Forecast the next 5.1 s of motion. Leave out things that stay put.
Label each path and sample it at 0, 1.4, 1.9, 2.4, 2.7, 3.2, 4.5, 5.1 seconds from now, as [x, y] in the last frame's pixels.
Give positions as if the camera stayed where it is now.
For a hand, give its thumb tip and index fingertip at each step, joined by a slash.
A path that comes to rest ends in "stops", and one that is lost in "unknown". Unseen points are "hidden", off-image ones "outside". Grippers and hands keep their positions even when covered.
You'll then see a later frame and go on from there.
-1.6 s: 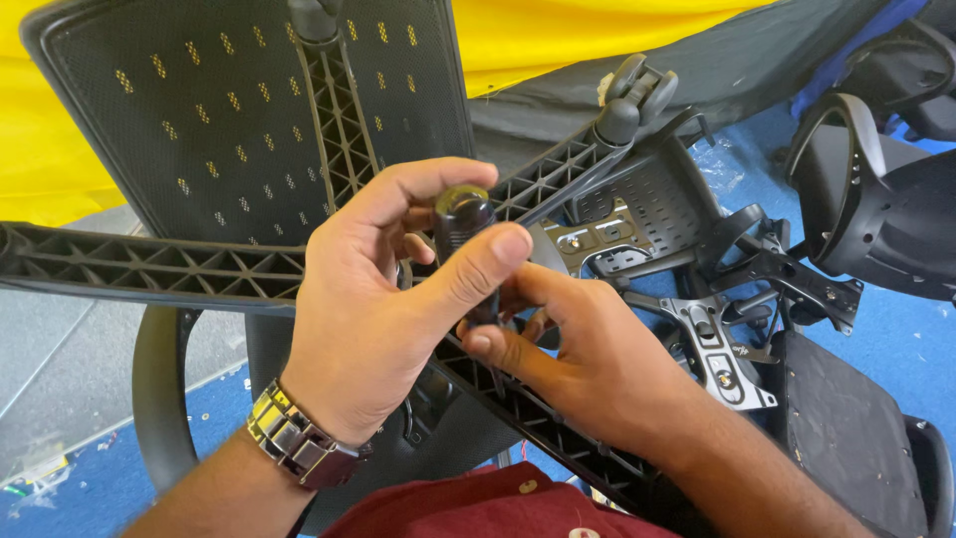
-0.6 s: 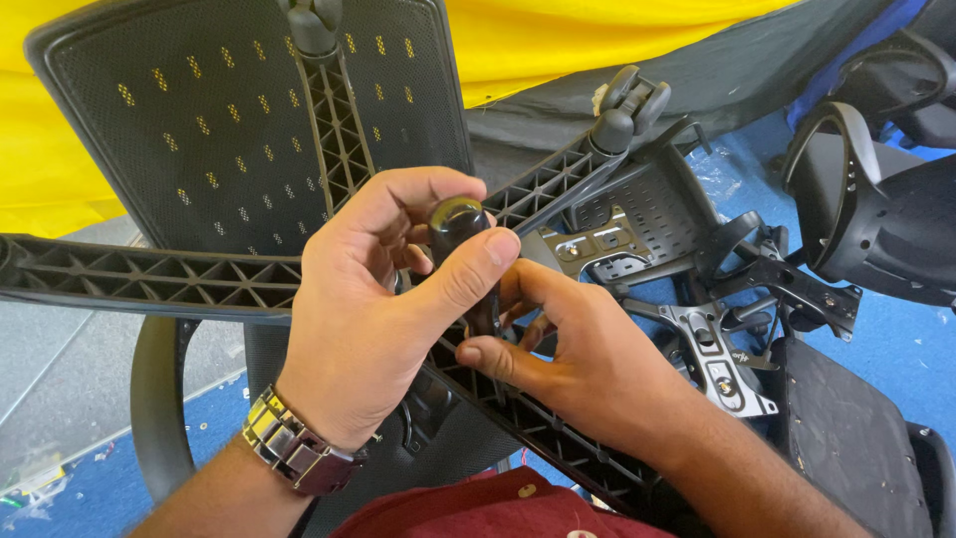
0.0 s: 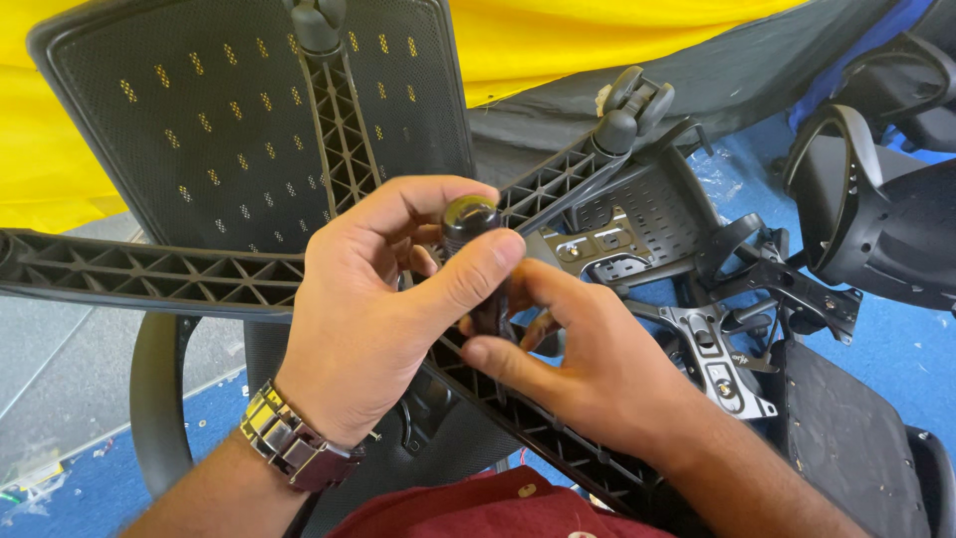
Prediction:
left hand: [504, 253]/[491, 203] [507, 255]/[493, 197] [504, 262]/[491, 205] [504, 257]/[497, 198] [474, 241]/[494, 196] [487, 251]/[495, 183] [489, 242]/[500, 201] [492, 243]/[497, 196]
right hand: [472, 355]/[480, 312] [463, 360]/[487, 301] [460, 359]/[480, 300] [463, 362]/[482, 311] [466, 341]/[464, 320] [468, 352]/[480, 340] [469, 340]/[475, 300] [469, 349]/[479, 336]

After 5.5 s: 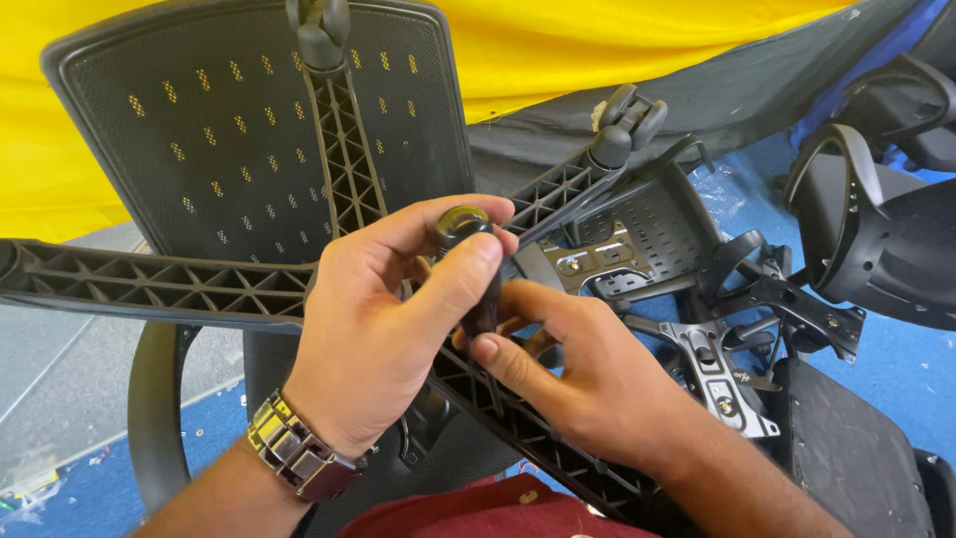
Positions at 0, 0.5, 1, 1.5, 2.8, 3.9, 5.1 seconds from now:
black-handled screwdriver: [476, 287] [481, 286] [480, 282] [492, 279] [528, 242] [530, 212] [481, 199]
left hand: [488, 253]/[503, 218] [482, 245]/[501, 209] [487, 240]/[495, 201] [490, 239]/[504, 200] [449, 191]/[464, 172] [476, 281]/[461, 231] [471, 263]/[446, 232]
right hand: [474, 351]/[478, 328] [477, 348]/[480, 318] [477, 347]/[477, 328] [477, 340]/[474, 311] [507, 290]/[496, 269] [498, 246]/[507, 227] [445, 217]/[463, 191]

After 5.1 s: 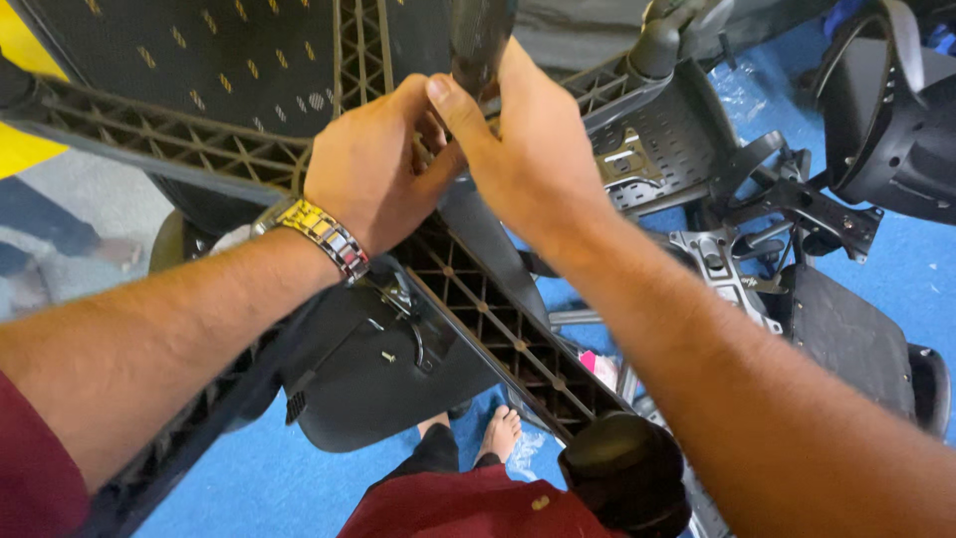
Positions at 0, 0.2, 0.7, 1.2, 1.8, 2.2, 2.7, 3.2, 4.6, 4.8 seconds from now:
black-handled screwdriver: [475, 67] [458, 78] [470, 83] [529, 64] [516, 80] [507, 159] [512, 150] [497, 155] [509, 143] [512, 148]
black five-legged chair base with casters: [373, 182] [373, 182] [394, 193] [445, 145] [438, 138] [443, 150] stops
left hand: [466, 148]/[439, 114] [467, 180]/[429, 145] [647, 458]/[641, 441] [540, 412]/[508, 426] [397, 439]/[358, 412] [520, 213]/[476, 131] [517, 173]/[514, 101] [508, 136]/[517, 76] [532, 178]/[516, 99] [530, 153]/[516, 90]
right hand: [434, 80]/[455, 55] [430, 103]/[455, 81] [450, 132]/[463, 113] [517, 118]/[527, 103] [495, 138]/[495, 117] [488, 200]/[472, 178] [515, 214]/[489, 178] [505, 208]/[487, 180] [509, 205]/[490, 179] [494, 219]/[494, 159]

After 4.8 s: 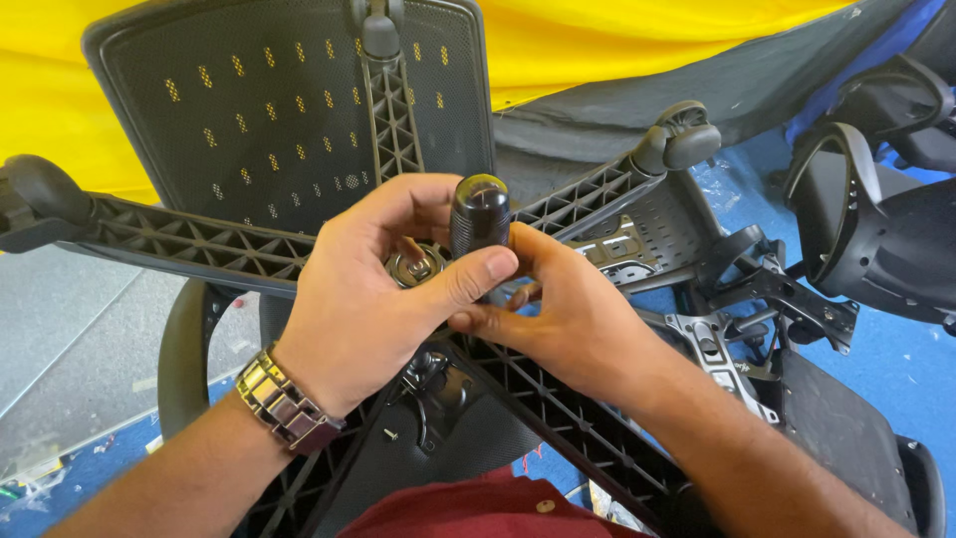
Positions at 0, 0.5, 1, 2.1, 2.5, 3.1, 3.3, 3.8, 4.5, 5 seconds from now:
black-handled screwdriver: [480, 254] [469, 251] [464, 239] [455, 249] [483, 244] [456, 243] [460, 244] [446, 246] [457, 248] [465, 235]
left hand: [492, 268]/[483, 207] [497, 251]/[481, 200] [481, 245]/[473, 181] [495, 253]/[470, 183] [495, 251]/[474, 176] [499, 243]/[468, 168] [498, 239]/[471, 167] [453, 230]/[447, 148] [492, 239]/[468, 163] [484, 237]/[462, 154]
right hand: [463, 316]/[467, 256] [464, 301]/[449, 263] [465, 288]/[451, 264] [467, 304]/[455, 271] [469, 305]/[449, 239] [465, 301]/[457, 272] [461, 306]/[454, 262] [465, 291]/[444, 268] [449, 312]/[450, 263] [452, 299]/[440, 247]

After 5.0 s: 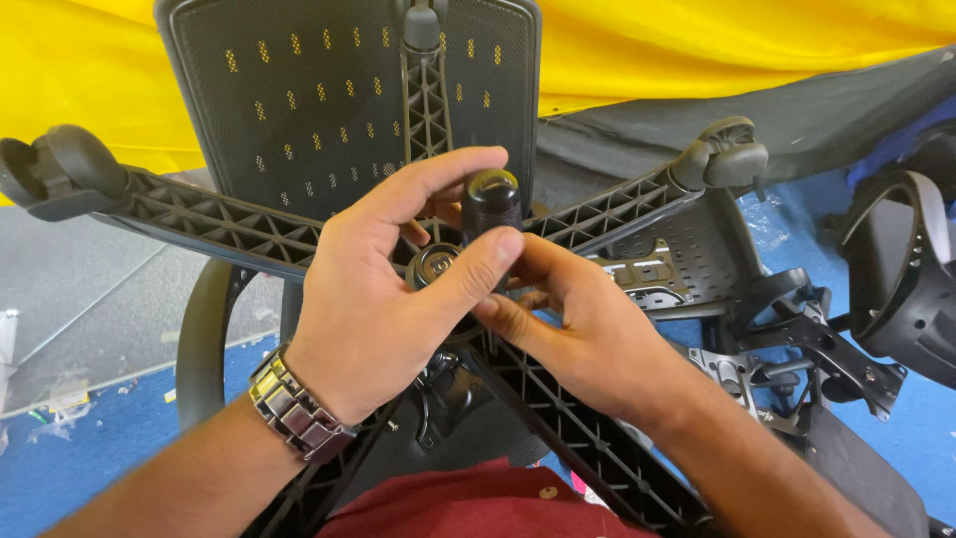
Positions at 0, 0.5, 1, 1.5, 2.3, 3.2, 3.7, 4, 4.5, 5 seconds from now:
left hand: [510, 251]/[497, 163] [525, 268]/[507, 184] [522, 272]/[507, 196] [513, 260]/[501, 184] [523, 251]/[507, 190] [513, 252]/[506, 178] [511, 255]/[508, 186] [523, 263]/[512, 180] [520, 257]/[509, 180] [511, 243]/[503, 164]
right hand: [470, 309]/[466, 253] [469, 314]/[468, 264] [463, 320]/[463, 273] [468, 323]/[468, 276] [474, 313]/[475, 256] [475, 312]/[473, 258] [474, 305]/[464, 255] [468, 320]/[471, 270] [468, 325]/[469, 267] [483, 299]/[475, 251]

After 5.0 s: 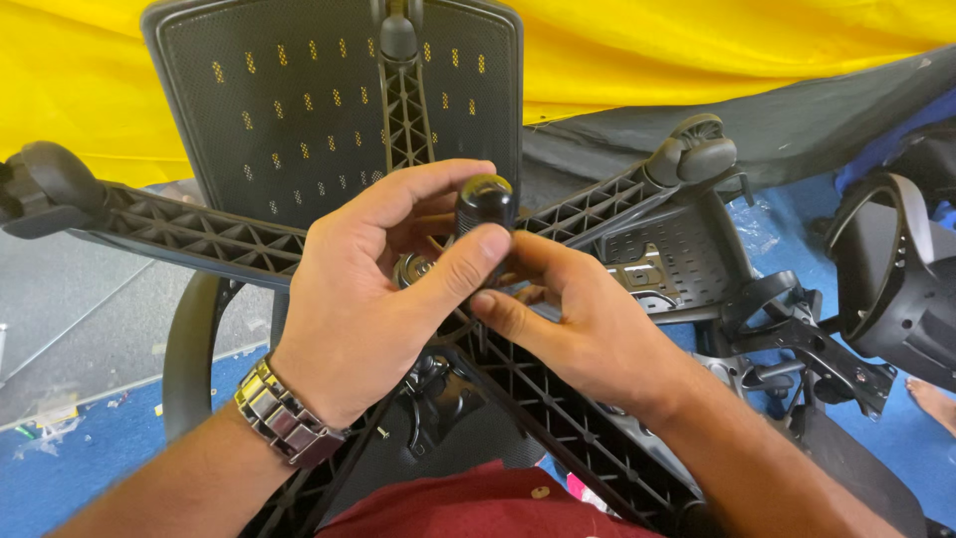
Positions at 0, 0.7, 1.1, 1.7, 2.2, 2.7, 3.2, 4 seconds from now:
black-handled screwdriver: [484, 251] [491, 258] [485, 259] [483, 261] [469, 260] [473, 253] [465, 263] [481, 263]
left hand: [497, 247]/[487, 170] [509, 268]/[493, 188] [503, 264]/[489, 193] [491, 252]/[494, 189] [499, 251]/[491, 187] [495, 252]/[490, 183] [489, 246]/[490, 178] [498, 252]/[486, 183]
right hand: [471, 303]/[463, 256] [464, 320]/[460, 249] [468, 318]/[462, 267] [469, 318]/[469, 269] [468, 318]/[459, 259] [467, 320]/[458, 271] [465, 315]/[456, 275] [468, 332]/[470, 277]

